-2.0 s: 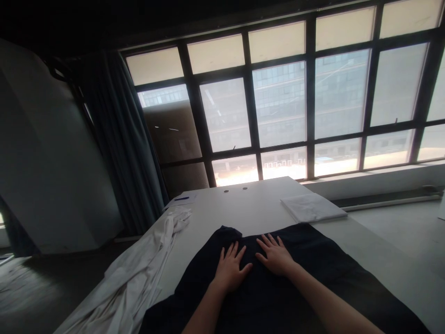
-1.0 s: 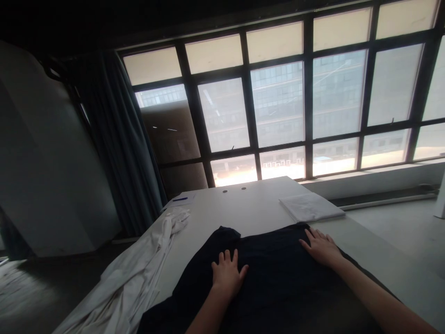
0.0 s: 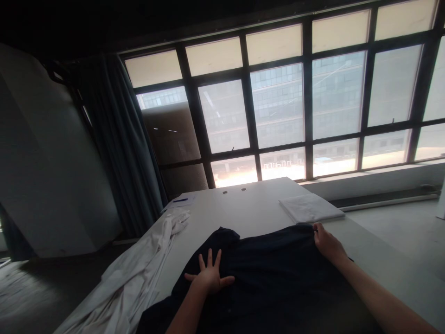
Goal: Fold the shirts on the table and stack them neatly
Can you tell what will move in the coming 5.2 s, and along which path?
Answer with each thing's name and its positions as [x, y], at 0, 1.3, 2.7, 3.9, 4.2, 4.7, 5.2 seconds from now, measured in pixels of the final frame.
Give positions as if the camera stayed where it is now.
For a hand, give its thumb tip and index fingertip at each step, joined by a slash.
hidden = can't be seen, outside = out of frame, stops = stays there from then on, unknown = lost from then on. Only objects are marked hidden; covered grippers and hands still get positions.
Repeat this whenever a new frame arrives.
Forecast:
dark navy shirt: [275, 297] [276, 297] [276, 298] [276, 298] [276, 297] [276, 296] [271, 285]
left hand: [233, 279]/[220, 251] [233, 278]/[220, 251] [233, 278]/[221, 251] [233, 277]/[220, 251] [233, 278]/[220, 251] [233, 278]/[221, 251] [234, 269]/[222, 245]
right hand: [316, 232]/[313, 230] [301, 242]/[301, 231] [301, 241]/[302, 231] unknown

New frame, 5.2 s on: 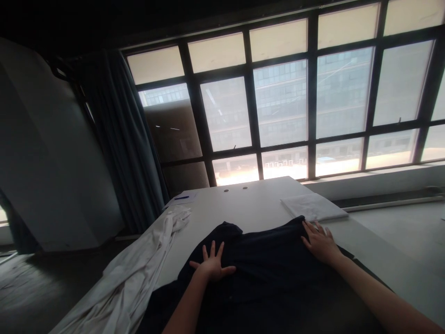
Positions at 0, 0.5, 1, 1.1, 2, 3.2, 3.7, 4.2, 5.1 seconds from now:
dark navy shirt: [273, 285] [268, 264] [269, 263] [269, 263] [269, 261] stops
left hand: [235, 268]/[223, 243] [236, 238]/[226, 228] [232, 239]/[229, 234] [232, 241]/[228, 235] [217, 283]/[218, 262] outside outside/[230, 332] outside outside/[218, 321]
right hand: [304, 237]/[303, 223] [298, 220]/[297, 208] [274, 246]/[274, 233] [282, 247]/[281, 234] [310, 261]/[309, 242] [286, 289]/[287, 289] unknown

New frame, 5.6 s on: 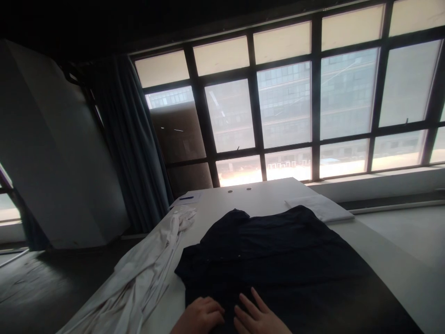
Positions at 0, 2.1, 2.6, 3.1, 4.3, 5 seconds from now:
left hand: [215, 330]/[225, 329] [199, 281]/[199, 288] [202, 274]/[202, 280] [200, 281]/[198, 275] [255, 265]/[253, 263] [259, 260]/[255, 265]
right hand: [237, 330]/[235, 320] [367, 263]/[365, 264] [351, 259]/[348, 256] [353, 257]/[352, 259] [354, 258]/[356, 264] [358, 260]/[361, 266]

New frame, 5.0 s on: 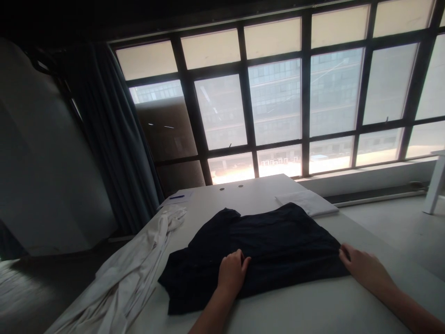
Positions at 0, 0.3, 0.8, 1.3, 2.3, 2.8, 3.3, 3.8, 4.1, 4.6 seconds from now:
left hand: [247, 257]/[244, 262] [246, 256]/[243, 261] [245, 254]/[243, 255] [275, 287]/[282, 275] [269, 285]/[272, 262] [271, 287]/[265, 258] unknown
right hand: [340, 251]/[343, 257] [340, 250]/[342, 256] [341, 252]/[344, 256] [334, 254]/[328, 247] [331, 258]/[324, 245] [328, 259]/[325, 246] [309, 279]/[295, 270] [274, 284]/[266, 259] [295, 274]/[288, 250] [311, 259]/[309, 241]

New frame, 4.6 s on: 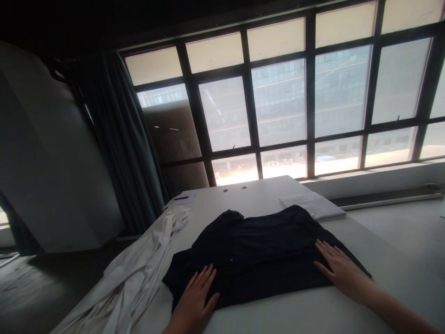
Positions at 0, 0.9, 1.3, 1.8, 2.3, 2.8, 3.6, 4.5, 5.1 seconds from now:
dark navy shirt: [264, 255] [264, 256] [264, 256] [264, 256] [264, 256] [265, 256] [263, 273] [270, 299] [276, 303]
left hand: [218, 296]/[218, 272] [195, 274]/[197, 279] [195, 276]/[197, 276] [204, 281]/[211, 273] [222, 296]/[221, 269] [218, 296]/[213, 268] [213, 294]/[206, 273] [190, 321]/[189, 299] [210, 239]/[210, 238]
right hand: [315, 264]/[313, 244] [334, 250]/[331, 244] [336, 250]/[329, 247] [325, 254]/[316, 247] [312, 272]/[303, 249] [317, 266]/[311, 244] [306, 278]/[297, 261] [338, 288]/[331, 278] [248, 247]/[254, 248]

